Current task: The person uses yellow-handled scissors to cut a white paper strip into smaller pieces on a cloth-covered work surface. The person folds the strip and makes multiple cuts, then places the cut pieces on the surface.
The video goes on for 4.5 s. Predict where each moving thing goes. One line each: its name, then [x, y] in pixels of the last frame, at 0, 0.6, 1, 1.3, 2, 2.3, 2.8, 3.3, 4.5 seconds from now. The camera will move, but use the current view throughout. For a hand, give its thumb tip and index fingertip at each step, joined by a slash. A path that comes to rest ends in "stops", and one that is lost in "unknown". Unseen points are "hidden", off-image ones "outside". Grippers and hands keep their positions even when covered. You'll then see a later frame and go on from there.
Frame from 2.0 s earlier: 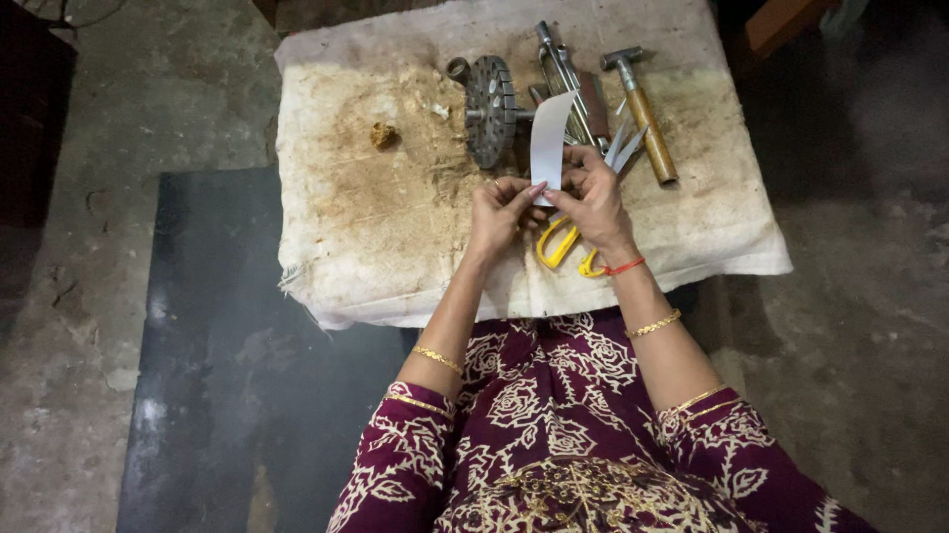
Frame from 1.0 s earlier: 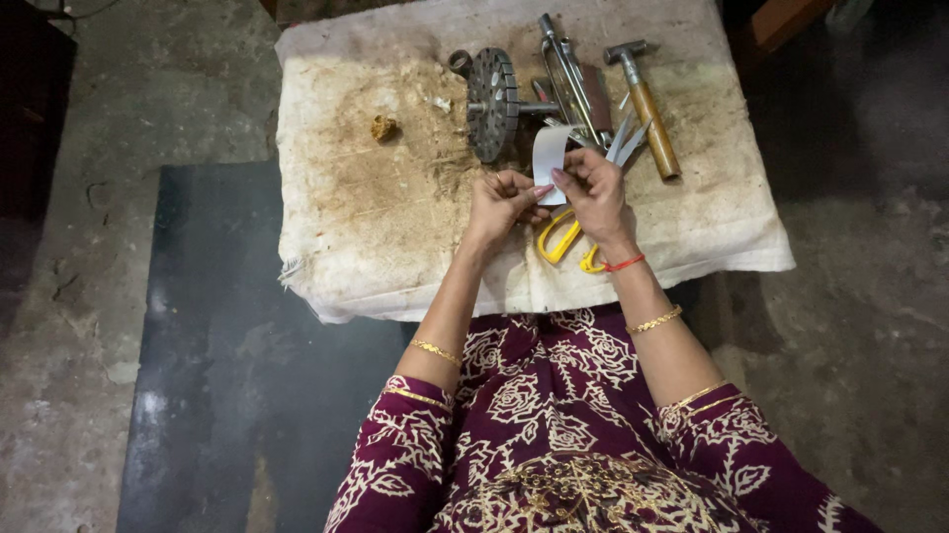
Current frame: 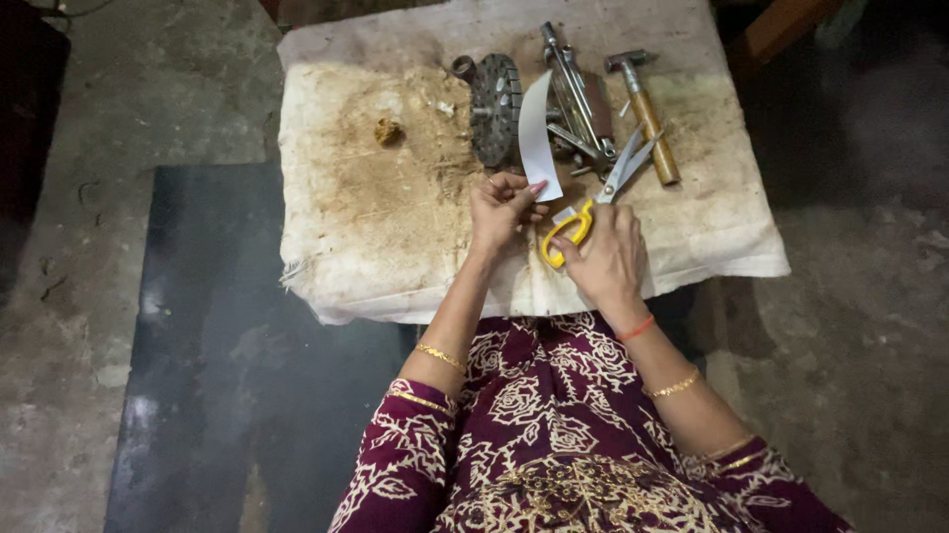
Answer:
white paper strip: [534, 136] [548, 153] [567, 124] [520, 202] [529, 236] [518, 238] [518, 240] [516, 237] [526, 229]
yellow-handled scissors: [601, 201] [592, 223] [592, 223] [592, 223] [603, 200] [601, 205] [607, 210] [609, 215] [620, 247]
left hand: [536, 185]/[533, 186] [540, 195]/[543, 191] [538, 186]/[536, 171] [528, 191]/[529, 173] [538, 197]/[533, 185] [528, 199]/[517, 180] [540, 193]/[544, 197] [541, 188]/[542, 193] [563, 201]/[564, 209]
right hand: [555, 240]/[593, 206] [560, 201]/[564, 194] [578, 188]/[579, 191] [581, 190]/[578, 182] [562, 228]/[598, 192] [566, 251]/[602, 220] [581, 255]/[611, 229] [594, 250]/[618, 218] [633, 297]/[630, 239]

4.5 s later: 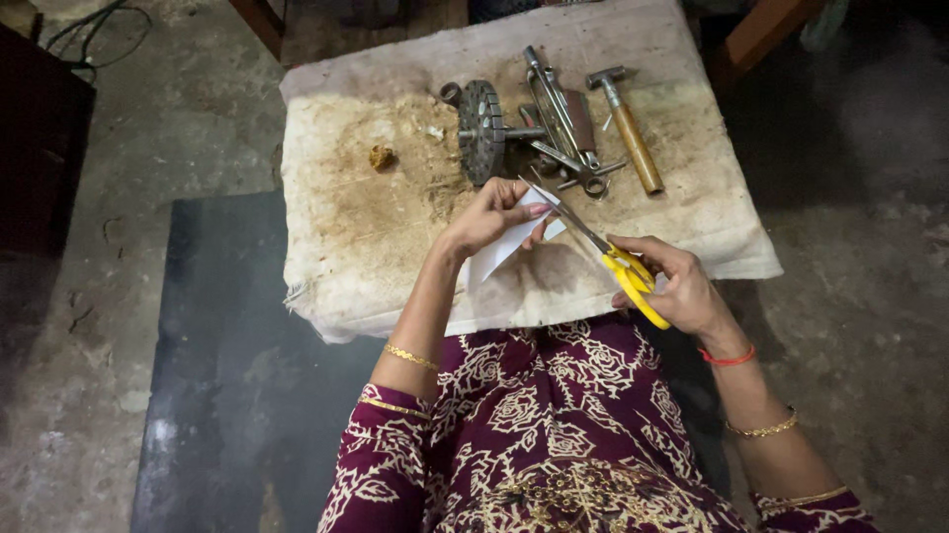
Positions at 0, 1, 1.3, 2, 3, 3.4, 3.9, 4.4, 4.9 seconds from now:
white paper strip: [512, 237] [518, 237] [519, 239] [535, 246] [548, 252] [550, 251] [559, 248] [510, 243] [488, 224]
yellow-handled scissors: [605, 250] [608, 259] [611, 259] [614, 264] [622, 265] [624, 260] [637, 187] [605, 184] [599, 170]
left hand: [545, 209]/[548, 216] [555, 214]/[530, 207] [549, 229]/[540, 236] [577, 236]/[581, 244] [591, 245]/[591, 253] [587, 243]/[594, 248] [599, 227]/[605, 221] [515, 213]/[519, 191] [493, 193]/[504, 191]
right hand: [619, 298]/[613, 241] [622, 294]/[614, 252] [618, 295]/[616, 251] [611, 299]/[619, 252] [612, 300]/[630, 253] [618, 291]/[627, 251] [627, 213]/[649, 193] [605, 209]/[623, 191] [532, 198]/[530, 177]

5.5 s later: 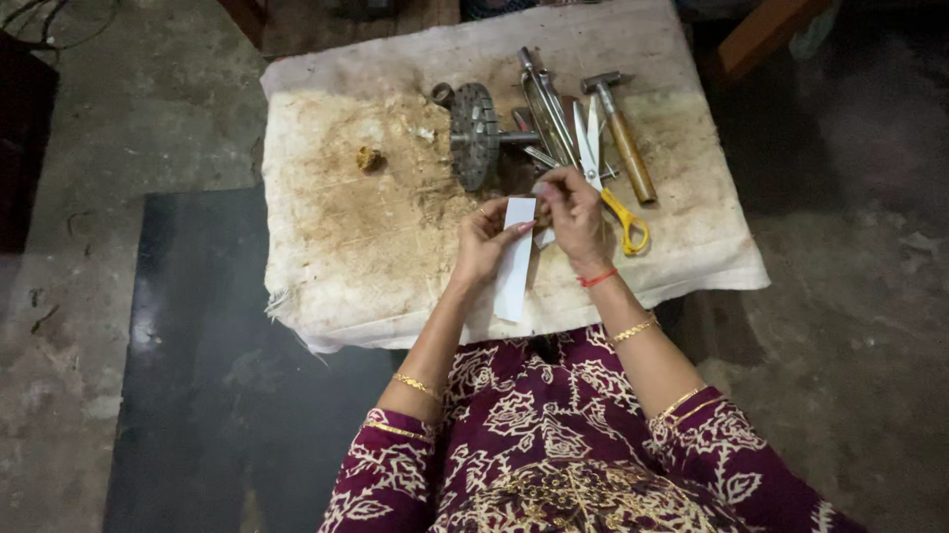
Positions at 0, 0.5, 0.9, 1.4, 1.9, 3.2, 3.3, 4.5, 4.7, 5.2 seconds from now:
white paper strip: [515, 259] [516, 258] [514, 262] [514, 254] [519, 253] [544, 241] [544, 241] [560, 229] [571, 190] [578, 174]
small white paper piece: [541, 190] [520, 206] [517, 204] hidden hidden hidden hidden hidden hidden [527, 206]
left hand: [527, 226]/[524, 205] [524, 214]/[523, 204] [512, 204]/[521, 208] [503, 195]/[511, 202] [493, 196]/[503, 207] [501, 197]/[503, 203] [499, 196]/[499, 205] [499, 206]/[498, 211] [503, 197]/[501, 202] [517, 195]/[517, 201]
right hand: [542, 186]/[541, 186] [521, 197]/[523, 191] [520, 200]/[521, 194] [526, 192]/[526, 196] [526, 194]/[531, 200] [518, 215]/[524, 209] [517, 215]/[525, 210] [576, 224]/[573, 212] [639, 150]/[609, 154] [535, 203]/[536, 194]

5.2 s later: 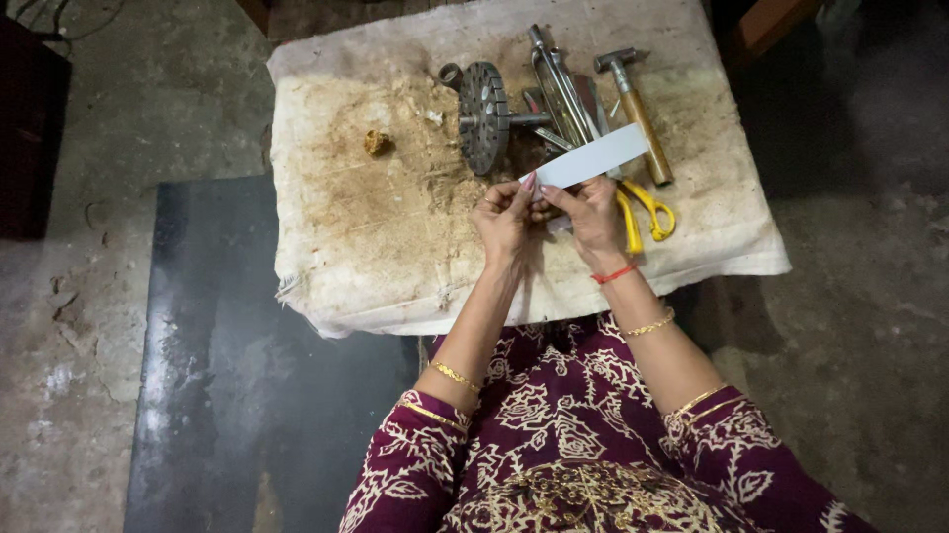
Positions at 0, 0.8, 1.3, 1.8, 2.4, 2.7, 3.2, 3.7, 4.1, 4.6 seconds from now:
white paper strip: [590, 158] [591, 162] [587, 162] [589, 161] [574, 166] [576, 161] [564, 163] [544, 149] [541, 141] [547, 138]
left hand: [526, 181]/[526, 188] [534, 190]/[538, 187] [534, 192]/[536, 189] [535, 194]/[538, 190] [530, 182]/[529, 192] [529, 188]/[532, 194] [520, 184]/[531, 182] [538, 194]/[539, 195] [535, 190]/[536, 184] [546, 186]/[545, 185]
right hand: [546, 190]/[546, 180] [552, 194]/[554, 182] [554, 192]/[551, 188] [554, 191]/[549, 185] [545, 198]/[544, 190] [547, 194]/[546, 191] [549, 196]/[547, 193] [559, 189]/[564, 179] [558, 190]/[560, 191] [568, 186]/[576, 186]

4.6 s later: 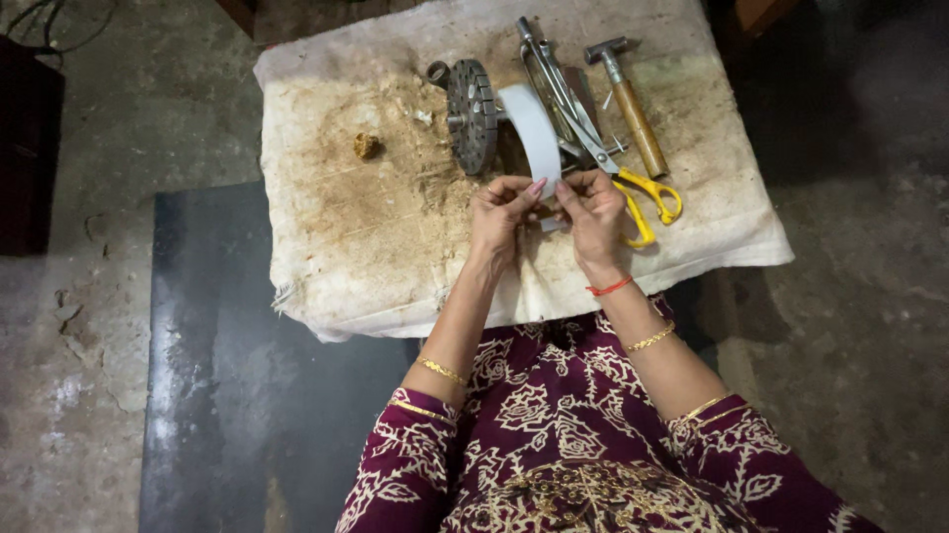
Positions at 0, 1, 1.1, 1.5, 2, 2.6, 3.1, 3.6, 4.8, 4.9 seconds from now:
right hand: [560, 184]/[568, 184] [555, 183]/[551, 196] [553, 186]/[549, 198] [552, 191]/[547, 196] [555, 188]/[552, 197] [556, 191]/[551, 200] [552, 191]/[550, 198] [543, 195]/[547, 197] [554, 188]/[556, 195] [554, 188]/[557, 196]

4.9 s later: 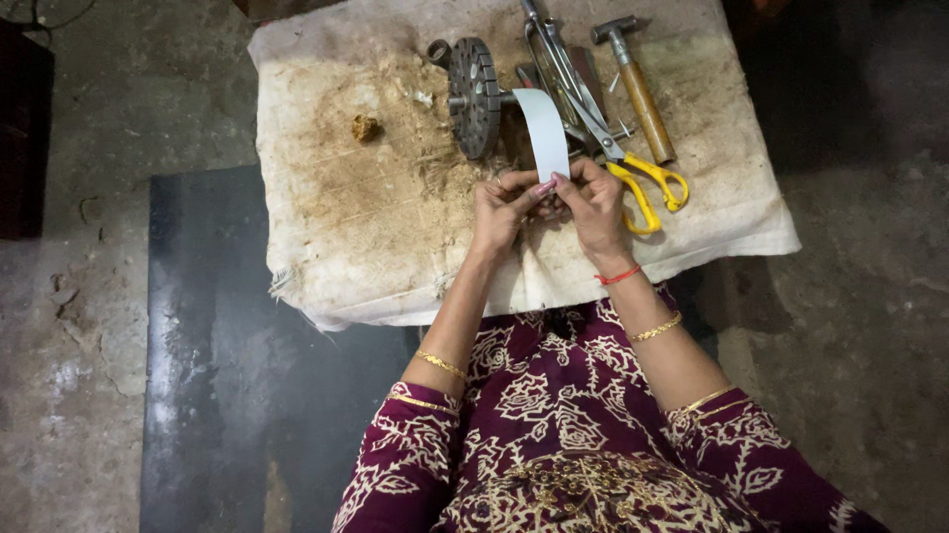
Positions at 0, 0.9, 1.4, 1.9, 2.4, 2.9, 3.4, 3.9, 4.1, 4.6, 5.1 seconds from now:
white paper strip: [547, 133] [546, 133] [542, 138] [539, 137] [531, 131] [554, 117] [560, 111] [560, 110] [559, 107] [555, 105] [566, 97]
yellow-handled scissors: [617, 154] [617, 154] [617, 154] [610, 157] [619, 190] [597, 229] [595, 224] [593, 224] [594, 227] [595, 227] [601, 218]
left hand: [543, 186]/[548, 179] [541, 181]/[546, 180] [538, 182]/[542, 185] [538, 179]/[539, 182] [535, 170]/[533, 172] [553, 151]/[553, 152] [562, 156]/[566, 155] [559, 157]/[564, 159] [561, 154]/[563, 160] [555, 154]/[559, 159] [564, 157]/[567, 164]
right hand: [555, 177]/[558, 185] [552, 179]/[555, 185] [550, 181]/[550, 186] [622, 202]/[637, 164] [643, 231]/[651, 196] [610, 280]/[607, 244] [609, 275]/[600, 245] [605, 273]/[596, 249] [600, 278]/[595, 254] [605, 269]/[599, 251] [608, 261]/[600, 242]

